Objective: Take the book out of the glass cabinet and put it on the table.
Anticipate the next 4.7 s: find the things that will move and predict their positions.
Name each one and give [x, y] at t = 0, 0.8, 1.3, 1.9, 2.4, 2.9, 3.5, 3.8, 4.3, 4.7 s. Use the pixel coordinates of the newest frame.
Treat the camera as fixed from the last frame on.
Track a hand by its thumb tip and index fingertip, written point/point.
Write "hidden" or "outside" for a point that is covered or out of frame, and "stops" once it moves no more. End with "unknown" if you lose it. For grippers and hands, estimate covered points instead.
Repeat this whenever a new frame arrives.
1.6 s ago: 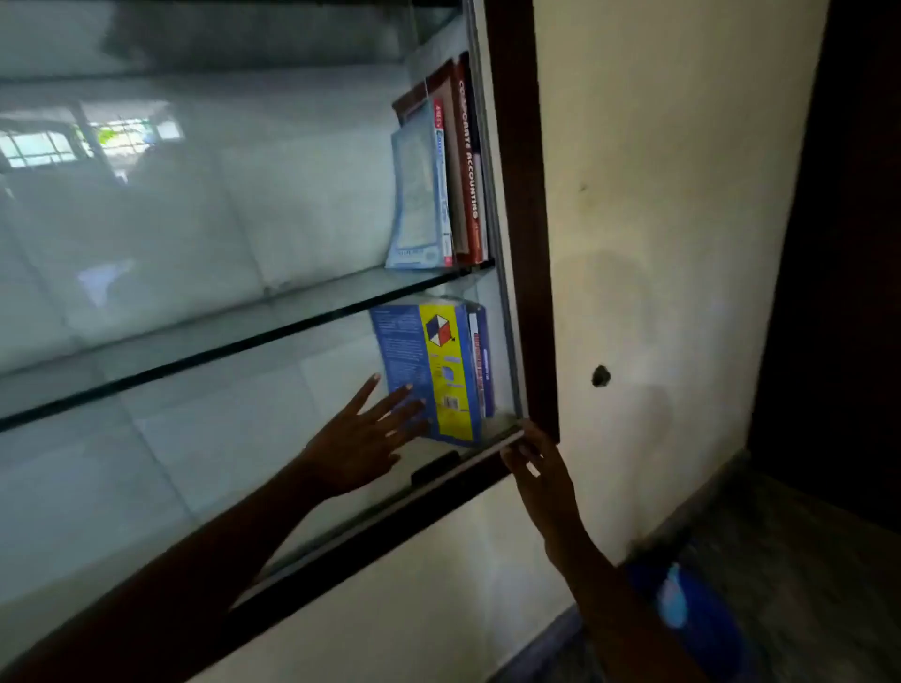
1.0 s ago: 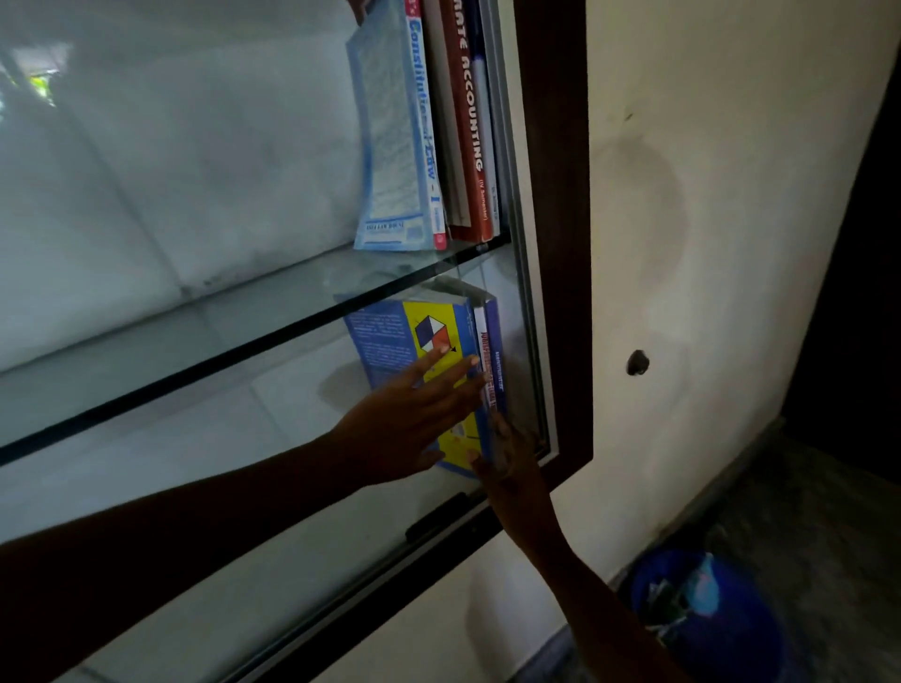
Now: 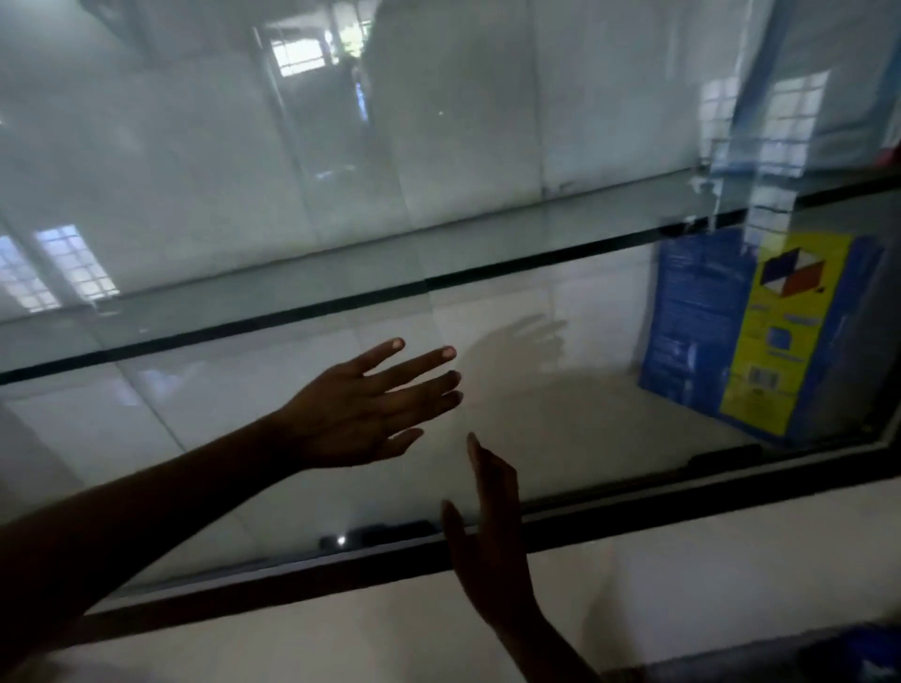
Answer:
sliding glass cabinet door: [605, 211] [605, 211] [640, 149] [600, 153] [486, 168] [533, 220] stops
blue and yellow Mathematics book: [753, 331] [753, 331] [753, 331] [753, 331] [753, 331] [753, 331] [694, 335] [724, 333] [735, 333] [719, 327]
cream and red Criminal Procedure book: hidden hidden hidden hidden hidden hidden [773, 298] [773, 298] [736, 287] [730, 295]
left hand: [421, 414]/[453, 375] [638, 422]/[704, 381] [756, 373]/[799, 318] [752, 364]/[751, 327] [666, 396]/[672, 346] [778, 423]/[761, 367] [724, 353]/[670, 322] [741, 336]/[710, 303] [753, 325]/[724, 298] [732, 331]/[706, 312]
right hand: [439, 502]/[467, 440] [679, 418]/[721, 395] [794, 379]/[825, 364] [719, 392]/[755, 381] [644, 402]/[682, 391] [818, 391]/[833, 355] [800, 344]/[784, 309] [814, 299]/[837, 250] [741, 306]/[758, 247] [735, 306]/[752, 264]

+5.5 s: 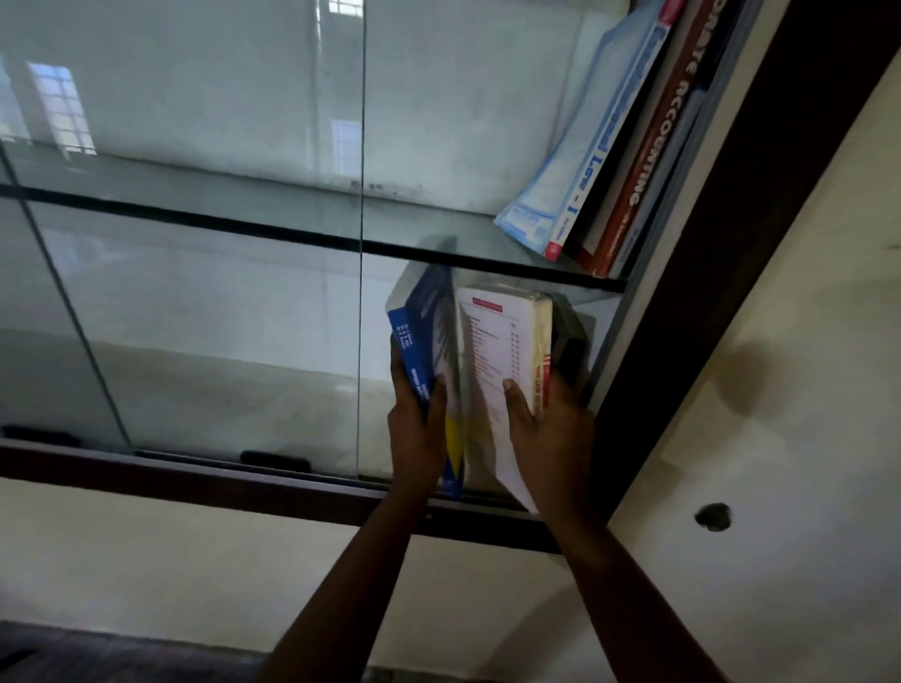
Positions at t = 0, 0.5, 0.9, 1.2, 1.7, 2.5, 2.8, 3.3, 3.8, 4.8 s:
blue and yellow Mathematics book: [429, 363] outside hidden hidden hidden outside outside hidden hidden hidden
cream and red Criminal Procedure book: [507, 387] [504, 500] outside hidden hidden outside outside outside outside outside
left hand: [448, 376]/[406, 340] [347, 548]/[325, 458] unknown
right hand: [510, 382]/[531, 365] [506, 516]/[511, 441] outside unknown

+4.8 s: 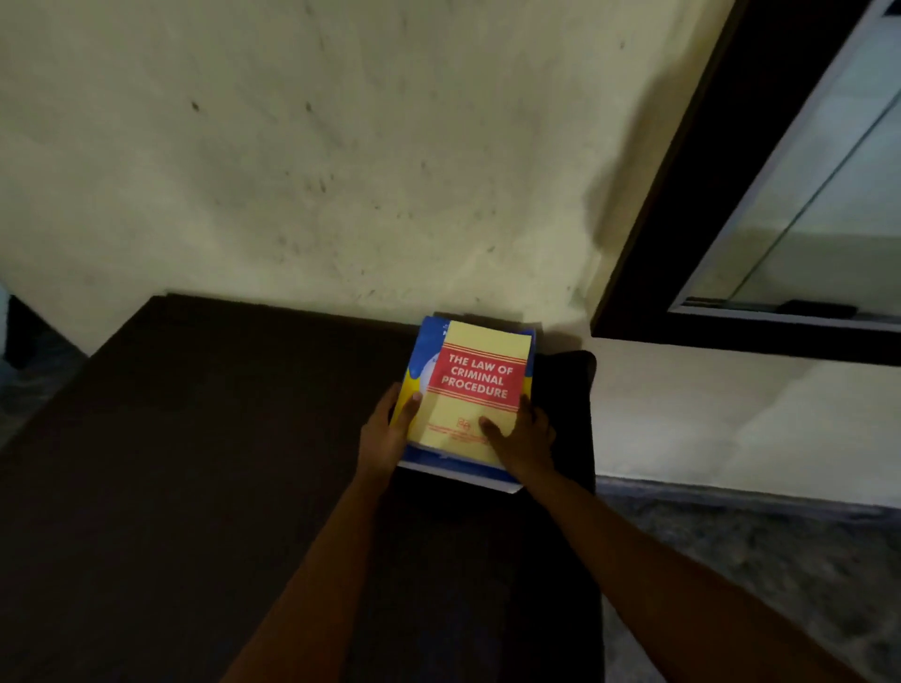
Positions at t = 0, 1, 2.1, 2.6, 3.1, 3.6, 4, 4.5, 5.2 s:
cream and red Criminal Procedure book: [476, 391] hidden hidden hidden hidden hidden hidden hidden [498, 372]
left hand: [423, 398]/[411, 382] outside outside outside outside outside outside outside unknown
right hand: [482, 421]/[516, 399] outside outside outside outside outside outside outside outside

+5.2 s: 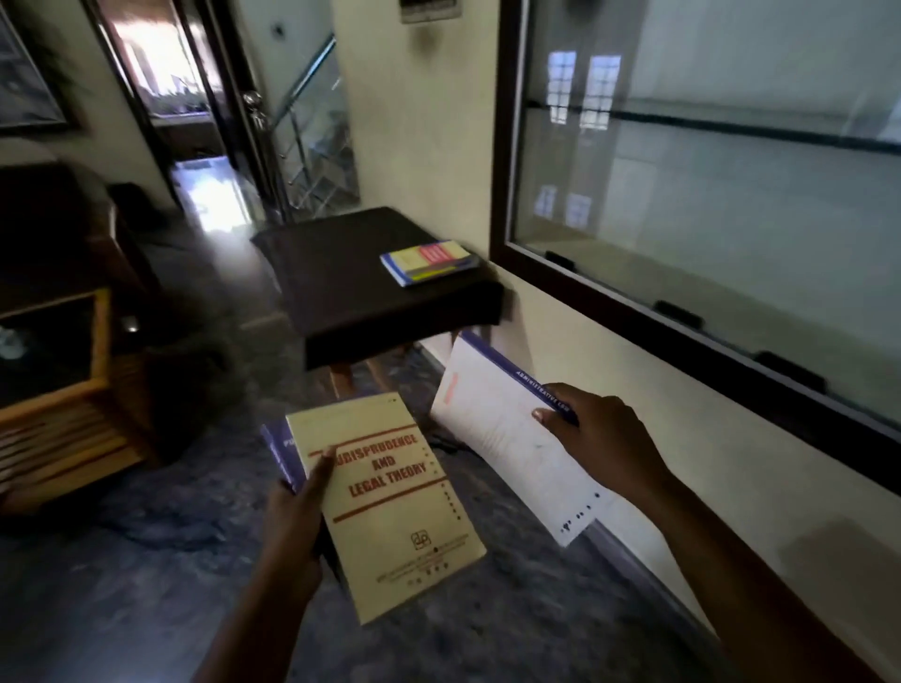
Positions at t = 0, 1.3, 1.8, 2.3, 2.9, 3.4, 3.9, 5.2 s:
cream Jurisprudence book and purple book bunch: [380, 500] [332, 256] [329, 259] [327, 255] [351, 238] [410, 244] [414, 242] hidden
pink Administrative Law book: [514, 434] [404, 256] [409, 268] [418, 242] [388, 215] hidden hidden hidden
left hand: [331, 454]/[331, 450] [327, 240]/[328, 245] [329, 246]/[333, 248] [327, 242]/[330, 244] [354, 224]/[364, 233] [385, 229]/[395, 244] [389, 233]/[398, 247] [470, 600]/[494, 612]
right hand: [519, 399]/[525, 376] [389, 263]/[394, 255] [412, 265]/[422, 285] [396, 245]/[407, 255] [362, 233]/[364, 237] [419, 236]/[430, 252] [414, 250]/[438, 269] outside

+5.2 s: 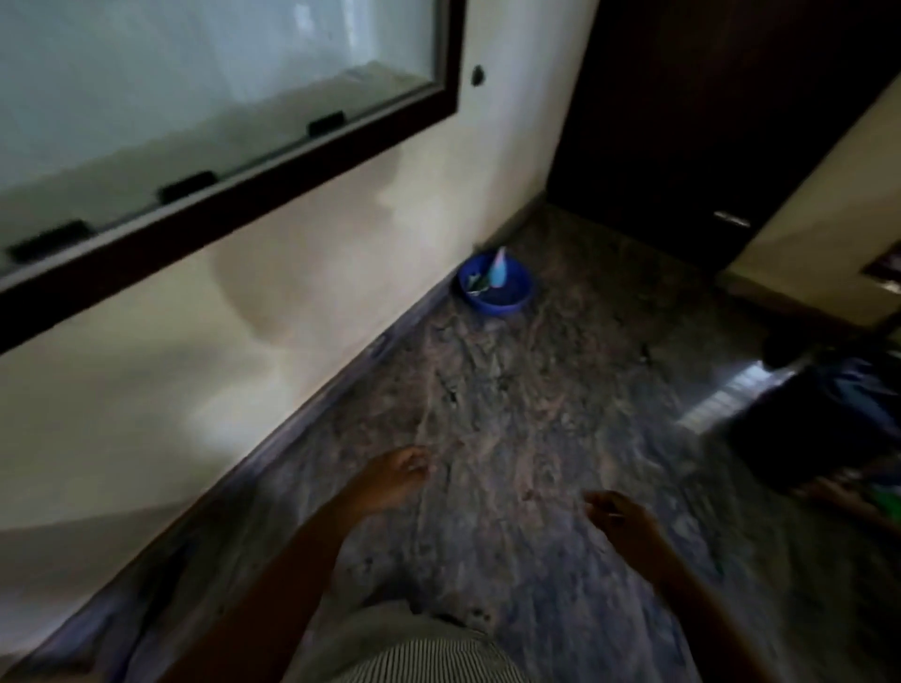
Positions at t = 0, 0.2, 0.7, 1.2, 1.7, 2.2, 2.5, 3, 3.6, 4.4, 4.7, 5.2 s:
sliding glass cabinet door: [239, 70] [239, 70] [239, 70] outside outside outside outside stops
left hand: [435, 472]/[433, 454] [482, 359]/[470, 348] [413, 59]/[394, 22] outside outside outside outside outside outside outside outside outside
right hand: [574, 504]/[575, 507] [607, 422]/[607, 424] [494, 77]/[489, 69] outside outside outside outside outside outside outside outside outside

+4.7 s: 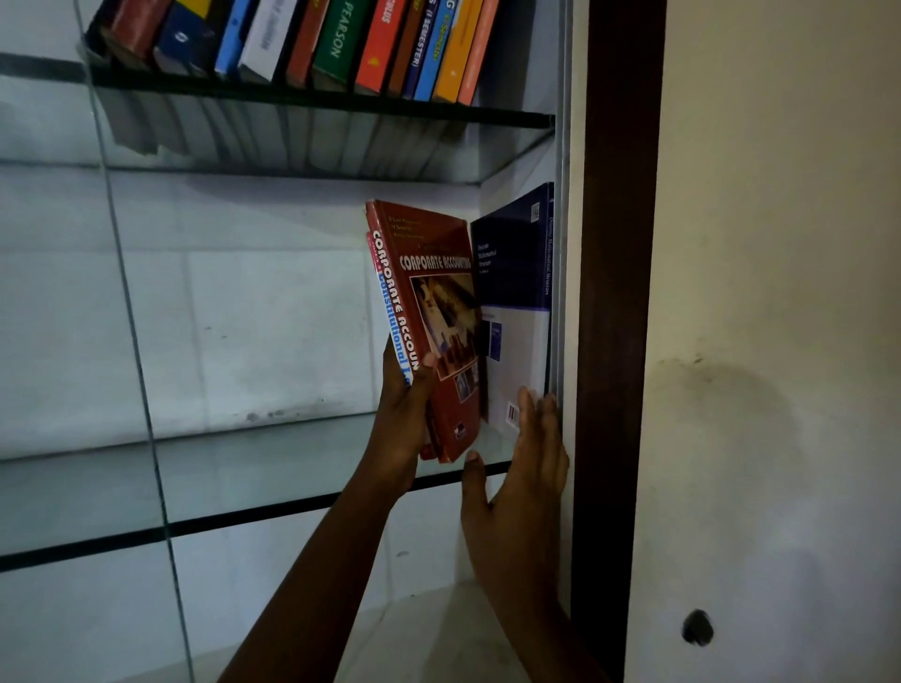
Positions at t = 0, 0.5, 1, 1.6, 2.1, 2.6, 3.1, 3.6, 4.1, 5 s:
red Corporate Accounting and blue Constitutional Law books: [427, 327] [430, 324] [428, 320] [332, 381] hidden hidden hidden hidden hidden hidden
navy and white Discrete Mathematical Structure book: [515, 313] [491, 318] [493, 297] [566, 361] hidden hidden hidden hidden hidden hidden
left hand: [432, 355]/[413, 321] [429, 355]/[415, 324] [449, 357]/[402, 321] [299, 481]/[245, 365] unknown
right hand: [464, 451]/[525, 392] [453, 432]/[496, 374] [480, 356]/[495, 335] [557, 417]/[549, 371] unknown

